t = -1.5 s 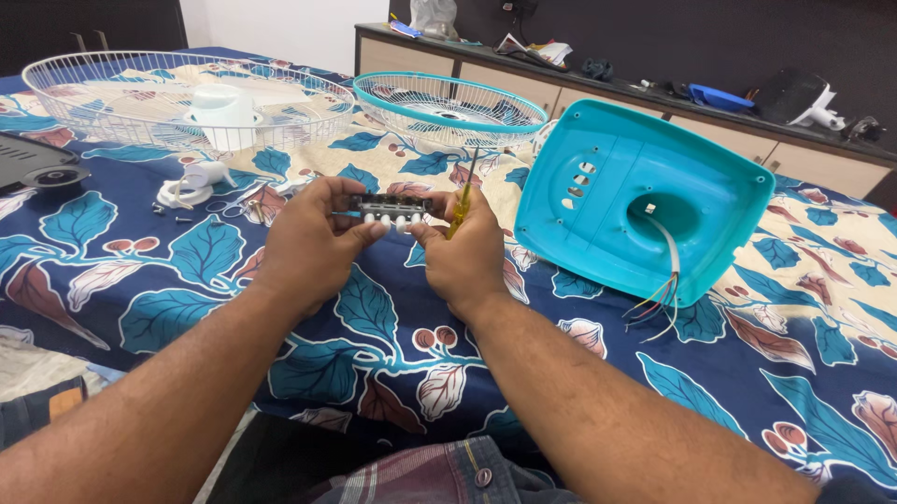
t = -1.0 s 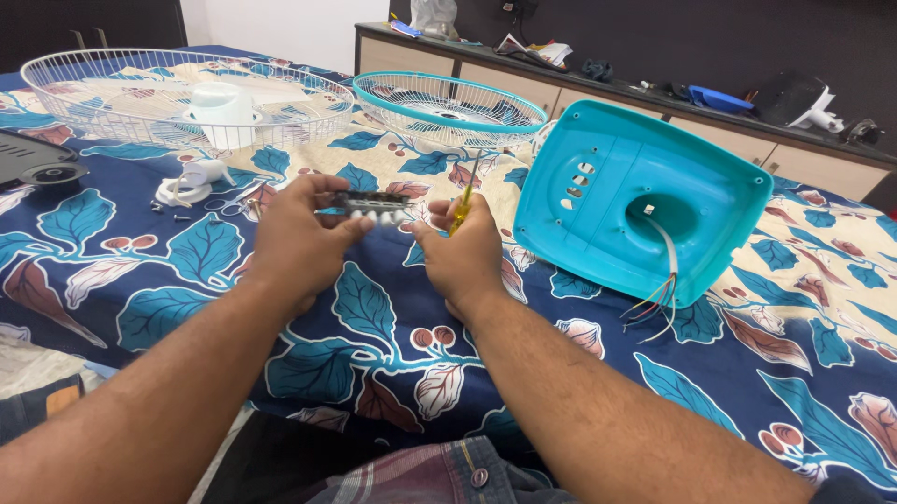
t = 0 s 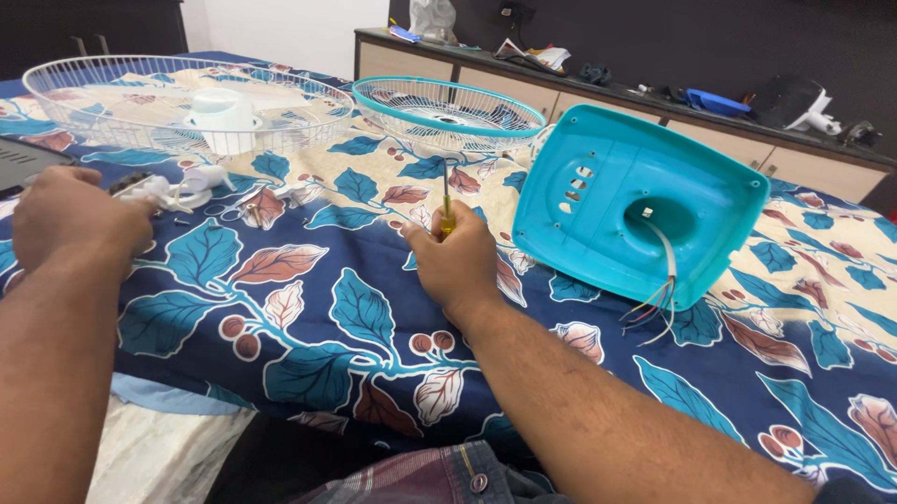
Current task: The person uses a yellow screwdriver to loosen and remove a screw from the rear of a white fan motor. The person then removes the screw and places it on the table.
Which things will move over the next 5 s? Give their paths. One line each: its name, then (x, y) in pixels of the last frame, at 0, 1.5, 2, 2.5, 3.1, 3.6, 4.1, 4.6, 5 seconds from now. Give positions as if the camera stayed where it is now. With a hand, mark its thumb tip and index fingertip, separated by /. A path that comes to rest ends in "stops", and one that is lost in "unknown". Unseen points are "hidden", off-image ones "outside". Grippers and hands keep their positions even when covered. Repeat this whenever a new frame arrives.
push-button switch block: (129, 190) (159, 179) stops
yellow screwdriver: (447, 211) hidden hidden hidden hidden (324, 193) (173, 211) stops
teal plastic fan base: (638, 206) (639, 203) (703, 230) outside outside outside stops
white fan motor with cable: hidden hidden (605, 149) (605, 149) (605, 149) (605, 149) (605, 149) (605, 149) (501, 73)
left hand: (157, 211)/(90, 185) (328, 205)/(298, 171) (331, 208)/(318, 197) (326, 211)/(318, 204) (327, 211)/(320, 205) (327, 205)/(315, 193) (425, 177)/(408, 163) (464, 134)/(450, 119) (452, 69)/(447, 107)
right hand: (405, 228)/(435, 238) (682, 241)/(715, 238) (767, 252)/(750, 256) outside outside outside (683, 221)/(710, 201) (572, 205)/(606, 183) (531, 194)/(564, 172)

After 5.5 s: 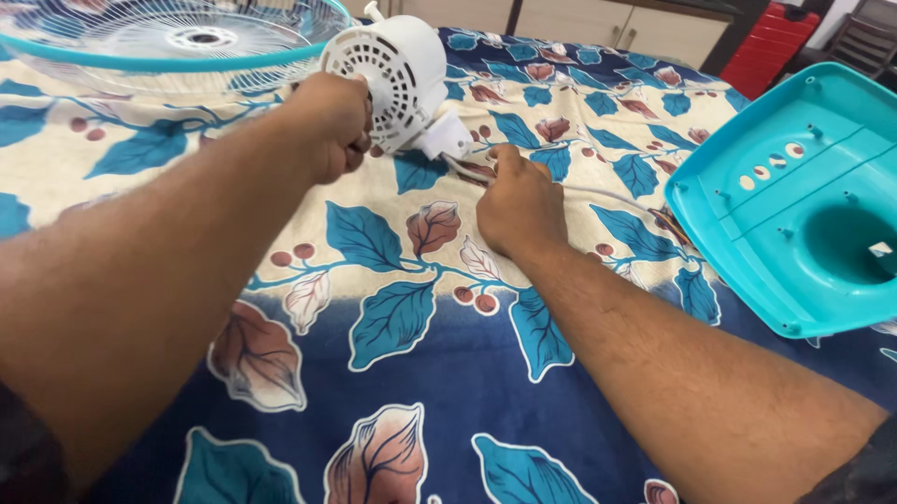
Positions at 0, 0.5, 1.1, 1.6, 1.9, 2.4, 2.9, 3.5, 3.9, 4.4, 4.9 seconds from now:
yellow screwdriver: (46, 250) (46, 250) (46, 250) (182, 237) (238, 232) (223, 195) (508, 229) (514, 236) (451, 257) stops
white fan motor with cable: (385, 84) (388, 135) (414, 176) (443, 199) (443, 199) (443, 199) (443, 199) (439, 192) stops
left hand: (360, 75)/(367, 105) (376, 145)/(398, 168) (425, 200)/(428, 222) (308, 229)/(296, 226) (231, 242)/(228, 223) (214, 213)/(209, 193) (491, 247)/(469, 216) (452, 232)/(436, 239) (438, 216)/(436, 239) stops
right hand: (495, 183)/(496, 153) (512, 184)/(530, 181) (521, 219)/(548, 210) (482, 260)/(498, 260) (463, 264)/(484, 263) (461, 258)/(478, 258) (491, 214)/(471, 248) (512, 211)/(488, 217) (462, 232)/(437, 237) stops

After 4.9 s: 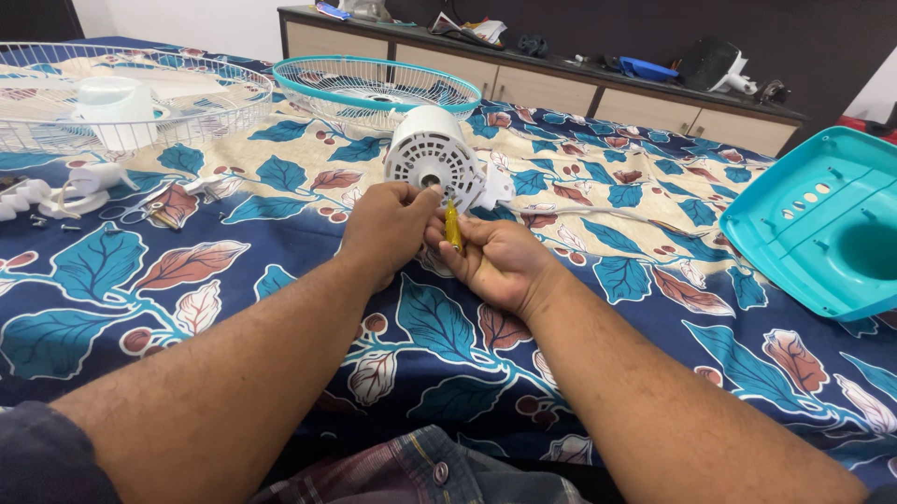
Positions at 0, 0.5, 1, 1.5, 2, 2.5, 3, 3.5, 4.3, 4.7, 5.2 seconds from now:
yellow screwdriver: (451, 220) (452, 218) (445, 214) (438, 232) (450, 222) (450, 221) (451, 220) (457, 225) (458, 219) stops
left hand: (436, 190)/(436, 217) (429, 180)/(433, 205) (427, 177)/(434, 204) (434, 182)/(437, 202) (464, 240)/(424, 214) (464, 259)/(414, 194) (461, 260)/(404, 172) (469, 256)/(405, 162) (471, 255)/(407, 160) stops
right hand: (466, 215)/(435, 213) (464, 220)/(434, 210) (454, 216)/(432, 214) (433, 202)/(428, 210) (442, 198)/(433, 206) (462, 218)/(438, 222) (466, 215)/(438, 222) (461, 202)/(445, 217) (470, 211)/(448, 216) (476, 208)/(451, 215) (469, 197)/(447, 210)

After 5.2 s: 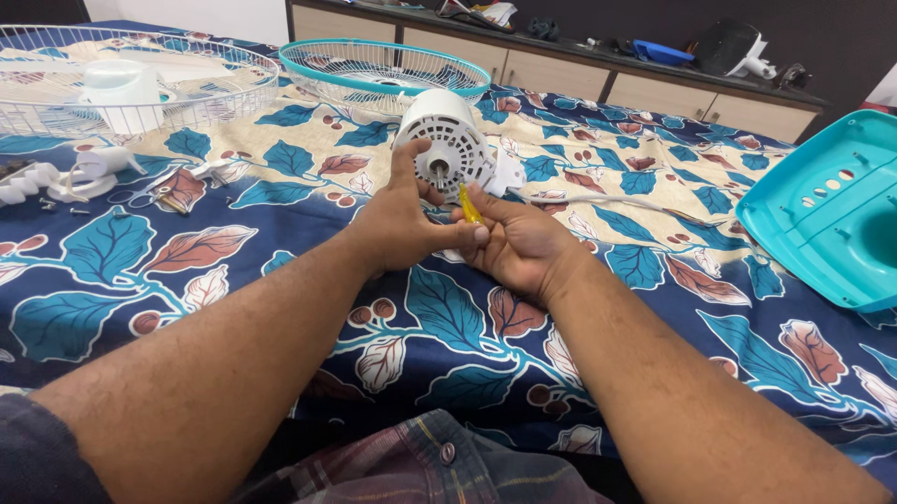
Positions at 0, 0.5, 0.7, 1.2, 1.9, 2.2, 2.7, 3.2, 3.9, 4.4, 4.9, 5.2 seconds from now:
right hand: (475, 183)/(452, 197) (476, 188)/(455, 199) (483, 200)/(459, 206) (481, 191)/(461, 199) (478, 191)/(455, 198) (481, 195)/(451, 203) (476, 195)/(456, 204) (478, 187)/(459, 199) (479, 193)/(458, 202) (477, 192)/(460, 200) (474, 188)/(457, 196) (483, 188)/(453, 198)

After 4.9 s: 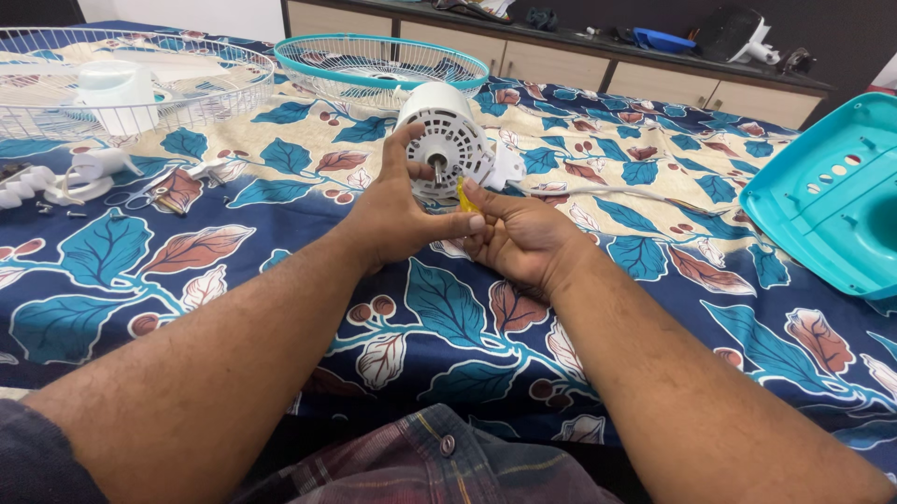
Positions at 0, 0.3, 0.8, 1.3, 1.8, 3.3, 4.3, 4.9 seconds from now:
yellow screwdriver: (464, 197) (465, 193) (465, 192) (465, 196) (465, 194) (469, 195) (498, 181) (501, 177)
left hand: (474, 228)/(413, 127) (474, 223)/(407, 125) (475, 221)/(407, 126) (475, 226)/(413, 128) (475, 227)/(415, 127) (477, 230)/(417, 129) (427, 154)/(447, 168) (418, 145)/(453, 172)
right hand: (473, 181)/(456, 190) (482, 181)/(451, 192) (483, 189)/(458, 200) (474, 182)/(455, 191) (477, 183)/(454, 197) (479, 177)/(456, 190) (501, 189)/(500, 176) (494, 179)/(497, 171)

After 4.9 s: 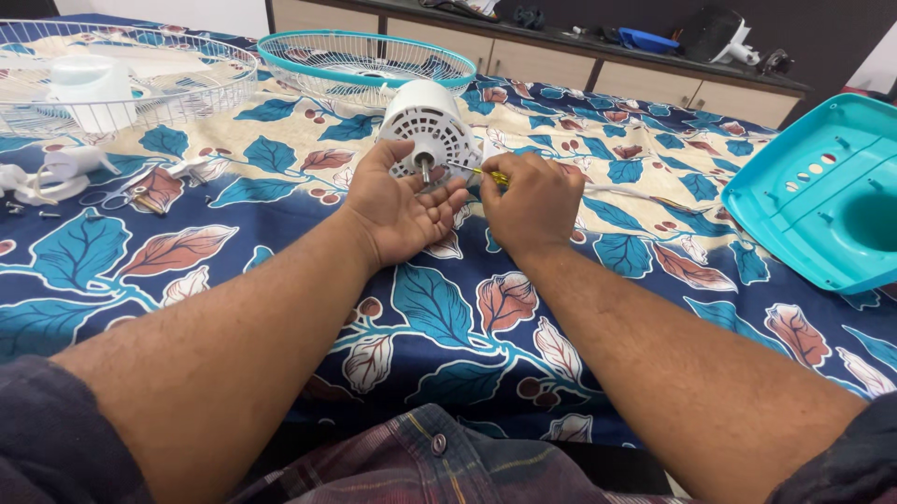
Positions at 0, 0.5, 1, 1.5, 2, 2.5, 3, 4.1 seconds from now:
yellow screwdriver: (491, 175) (485, 173) (490, 176) (487, 171) (457, 197) (455, 206) (451, 200) (450, 196)
left hand: (407, 142)/(442, 170) (426, 158)/(441, 174) (448, 175)/(446, 186) (444, 176)/(434, 183) (419, 165)/(432, 180) (421, 164)/(434, 179) (415, 164)/(435, 184) (456, 228)/(422, 205)
right hand: (484, 177)/(487, 168) (481, 181)/(483, 173) (483, 182)/(489, 174) (492, 183)/(498, 176) (458, 199)/(443, 212) (461, 201)/(436, 210) (459, 201)/(431, 208) (461, 198)/(420, 210)

